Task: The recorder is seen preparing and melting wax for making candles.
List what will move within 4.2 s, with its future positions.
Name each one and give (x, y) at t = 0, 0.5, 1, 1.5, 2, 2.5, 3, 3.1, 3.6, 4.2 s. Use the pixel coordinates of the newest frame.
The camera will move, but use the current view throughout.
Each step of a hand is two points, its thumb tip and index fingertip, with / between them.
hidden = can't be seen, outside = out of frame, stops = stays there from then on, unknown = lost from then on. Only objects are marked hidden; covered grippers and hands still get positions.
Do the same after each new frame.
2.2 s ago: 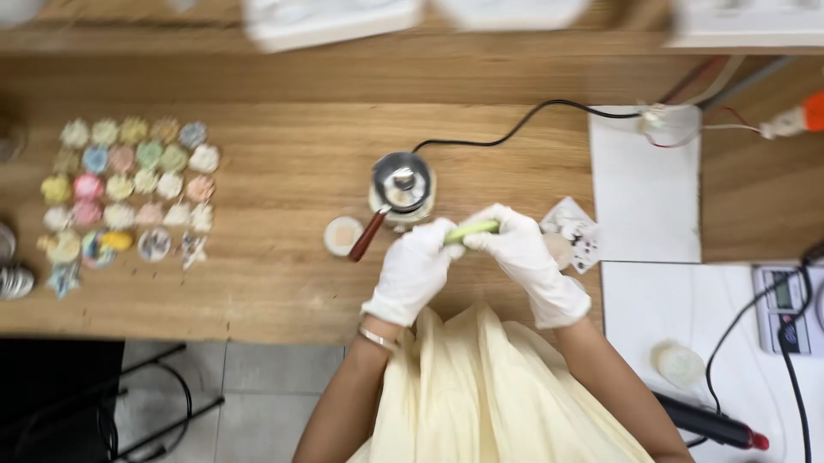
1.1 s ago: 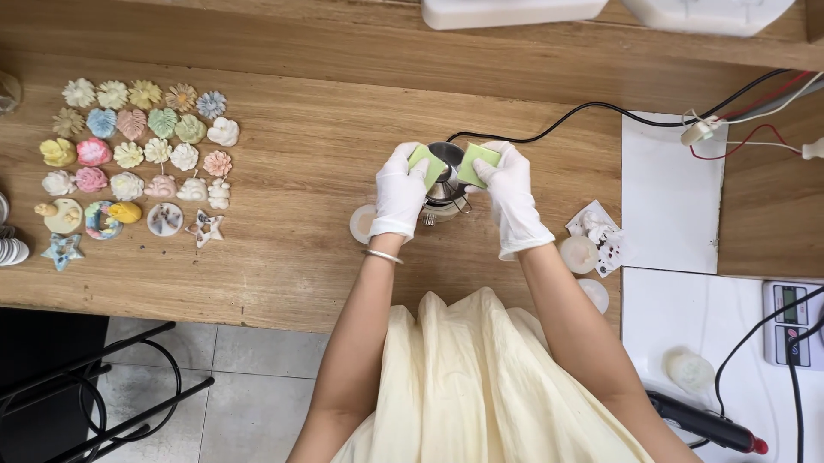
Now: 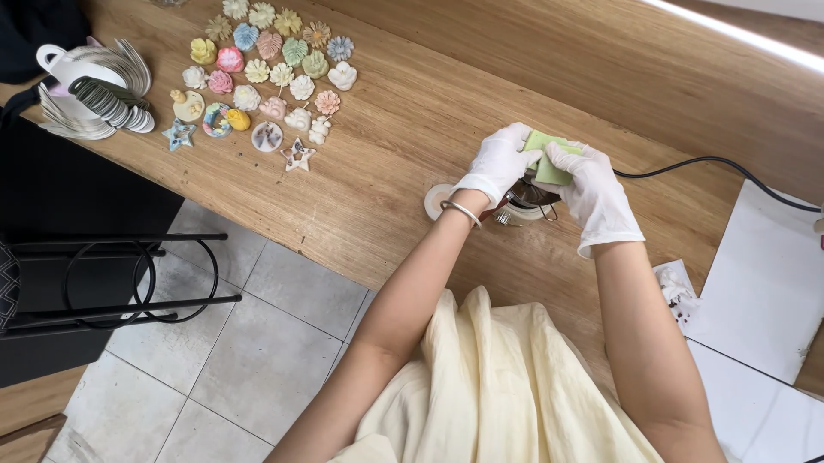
flat green wax slab: (548, 156) (542, 149) (535, 147) (535, 145) (534, 166) stops
metal spoon: (541, 177) (541, 177) (541, 177) (541, 177) (541, 177) (522, 192) (553, 143) (543, 154) (568, 166) (584, 168)
small metal pot with wooden handle: (532, 189) (532, 189) (532, 189) (532, 189) (532, 189) (524, 163) (528, 163) (530, 163) (554, 146) (554, 146)
left hand: (540, 151)/(532, 138) (517, 145)/(510, 131) (535, 143)/(534, 135) (530, 140)/(522, 129) (525, 136)/(515, 129) (506, 196)/(476, 177) (493, 214)/(475, 223) (495, 216)/(476, 222) (477, 143)/(476, 132) (497, 134)/(490, 132)
right hand: (554, 144)/(547, 144) (559, 147)/(561, 141) (536, 132)/(530, 127) (539, 133)/(552, 133) (557, 143)/(555, 133) (521, 208)/(524, 186) (583, 152)/(575, 140) (567, 163)/(561, 151) (600, 172)/(601, 152) (617, 174)/(615, 157)

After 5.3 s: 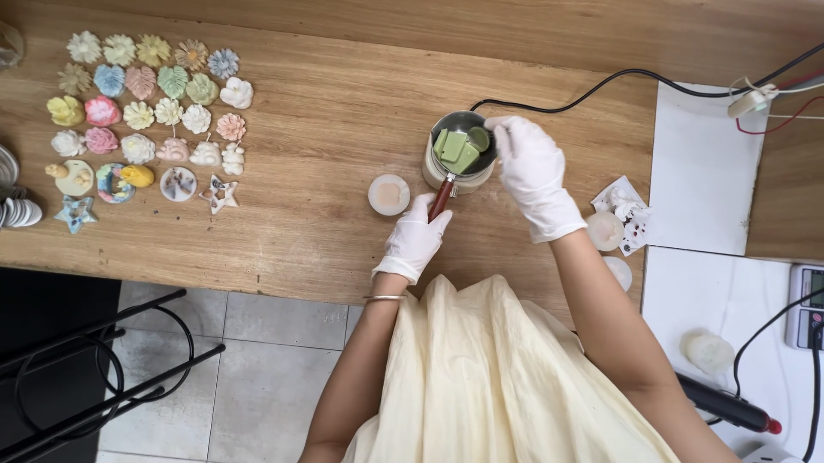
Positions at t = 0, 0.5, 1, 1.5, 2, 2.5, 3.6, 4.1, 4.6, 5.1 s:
green heart-shaped wax piece: (173, 81) (173, 81) (173, 81) (173, 81) (173, 81) (173, 81) (161, 98) (363, 201) (470, 228) (498, 249)
metal spoon: (480, 136) (478, 146) (492, 163) stops
small metal pot with wooden handle: (462, 144) (470, 149) (487, 160) stops
left hand: (450, 212)/(435, 200) (455, 213)/(452, 211) (470, 200)/(467, 202) (464, 196)/(455, 197) (385, 288)/(383, 299) (204, 172)/(176, 155) (166, 130)/(150, 71) (363, 224)/(357, 197) (474, 243)/(470, 212) (479, 215)/(485, 218)
right hand: (495, 130)/(492, 126) (503, 148)/(497, 135) (509, 175)/(529, 141) (526, 238)/(527, 219) (489, 256)/(488, 253) (421, 265)/(424, 257) (332, 227)/(331, 207) (359, 220)/(376, 181) (476, 231)/(476, 208) (481, 238)/(485, 251)

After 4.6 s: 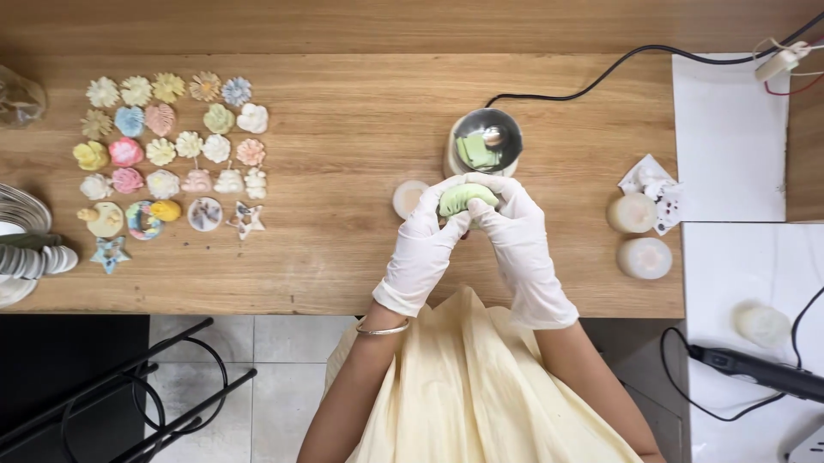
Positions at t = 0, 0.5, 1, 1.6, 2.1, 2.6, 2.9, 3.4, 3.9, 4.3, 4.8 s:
green heart-shaped wax piece: (466, 199) (496, 218) (516, 182) (520, 154) (516, 138) (533, 139) (538, 132) (546, 119) (554, 107) hidden hidden
left hand: (470, 214)/(465, 183) (473, 185)/(482, 188) (514, 115)/(526, 143) (520, 102)/(527, 142) (503, 79)/(508, 111) (538, 102)/(518, 128) (541, 35)/(537, 91) (532, 100)/(526, 91) (543, 61)/(534, 87) (527, 55)/(538, 110) (573, 109)/(577, 69)
right hand: (472, 202)/(471, 179) (476, 208)/(482, 222) (526, 143)/(512, 169) (531, 131)/(518, 156) (547, 118)/(540, 141) (543, 120)/(535, 130) (553, 56)/(548, 113) (557, 94)/(540, 131) (539, 87)/(539, 121) (546, 81)/(536, 91) (581, 77)/(546, 99)

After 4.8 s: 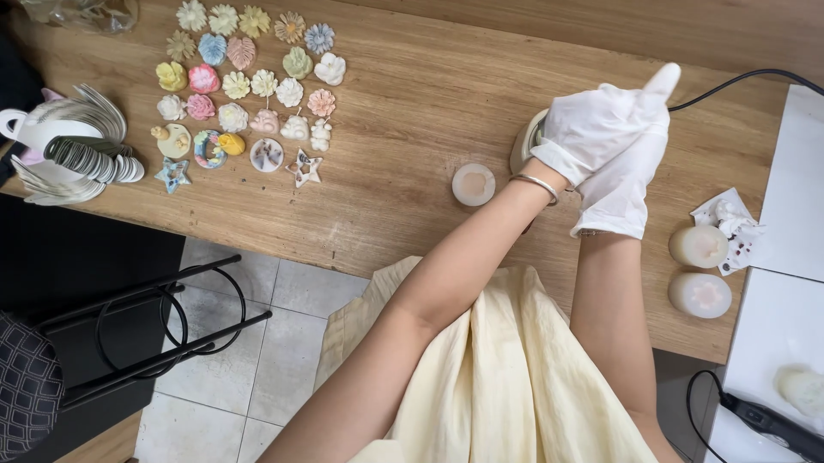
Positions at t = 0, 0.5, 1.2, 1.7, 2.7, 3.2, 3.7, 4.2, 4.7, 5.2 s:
green heart-shaped wax piece: hidden hidden hidden hidden (560, 234) (583, 132) stops
small metal pot with wooden handle: (638, 139) (638, 139) (638, 139) (638, 139) (638, 139) (638, 139) (638, 139) (638, 139) (619, 123) (629, 132)
left hand: (654, 111)/(667, 70) (652, 102)/(677, 62) (618, 61)/(607, 66) (622, 91)/(610, 77) (526, 234)/(537, 230) (487, 232)/(479, 233) (502, 180)/(506, 158) (478, 159)/(486, 153) (553, 202)/(547, 209) (547, 204)/(544, 217)
right hand: (673, 77)/(628, 95) (617, 77)/(590, 97) (631, 84)/(605, 108) (606, 118)/(590, 155) (572, 243)/(574, 236) (637, 99)/(629, 139) (489, 256)/(500, 249) (525, 216)/(543, 198) (615, 162)/(616, 136) (545, 184)/(549, 175)

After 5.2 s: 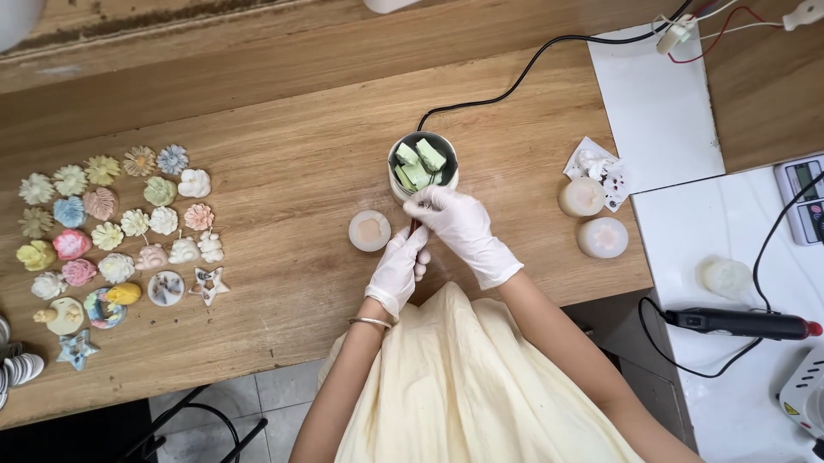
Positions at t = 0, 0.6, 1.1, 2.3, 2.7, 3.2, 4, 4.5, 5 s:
metal spoon: (431, 184) (435, 145) (443, 138) (434, 150) (451, 165) (453, 172) stops
black heat gun with red nozzle: (743, 323) (743, 323) (743, 323) (743, 323) (743, 323) (743, 323) (771, 296) (740, 317) outside
left hand: (423, 227)/(428, 238) (421, 224)/(430, 233) (419, 222)/(429, 231) (416, 223)/(420, 221) (396, 234)/(381, 208) (449, 222)/(441, 163) (506, 258)/(504, 257) (537, 259)/(537, 256) (512, 259)/(511, 252)
right hand: (410, 213)/(411, 204) (456, 159)/(447, 142) (465, 158)/(451, 142) (457, 158)/(436, 146) (453, 182)/(459, 143) (406, 353)/(408, 343) (753, 282)/(769, 267) (733, 313)/(746, 294) outside

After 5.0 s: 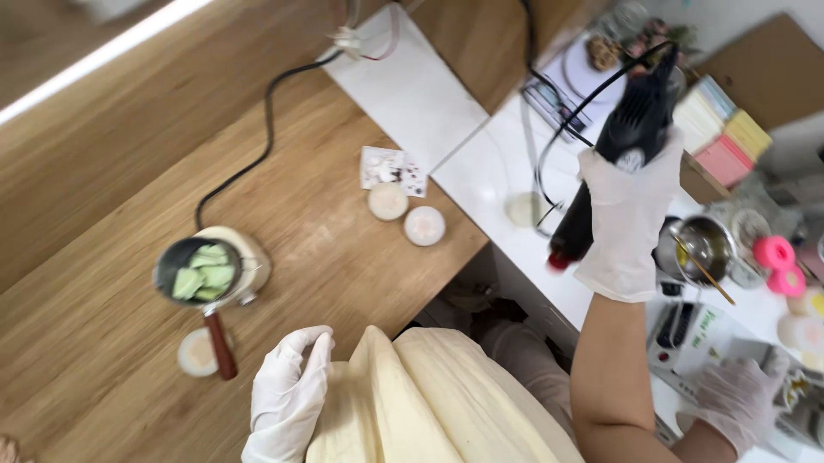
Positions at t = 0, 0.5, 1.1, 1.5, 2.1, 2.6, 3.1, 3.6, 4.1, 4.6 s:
small metal pot with wooden handle: (198, 271) (198, 271) (198, 271) (216, 279) (205, 291) (200, 299) (189, 309) (173, 318) (157, 329) (157, 329)
black heat gun with red nozzle: (618, 154) (302, 253) (131, 296) (117, 301) (143, 302) (135, 305) (130, 323) (135, 323) (145, 316) (162, 307)
left hand: (327, 343)/(327, 332) (245, 405)/(250, 392) (182, 403)/(171, 389) (235, 352)/(210, 343) (231, 342)/(252, 346) (238, 342)/(256, 348) (238, 342)/(255, 349) (240, 347)/(253, 340) (260, 397)/(268, 377) (229, 402)/(244, 391)
right hand: (592, 154)/(641, 118) (332, 184)/(342, 203) (149, 204)/(157, 168) (137, 225)/(131, 207) (161, 245)/(157, 233) (155, 245)/(154, 234) (159, 262)/(158, 250) (153, 268)/(158, 256) (169, 252)/(178, 247) (182, 243)/(194, 238)

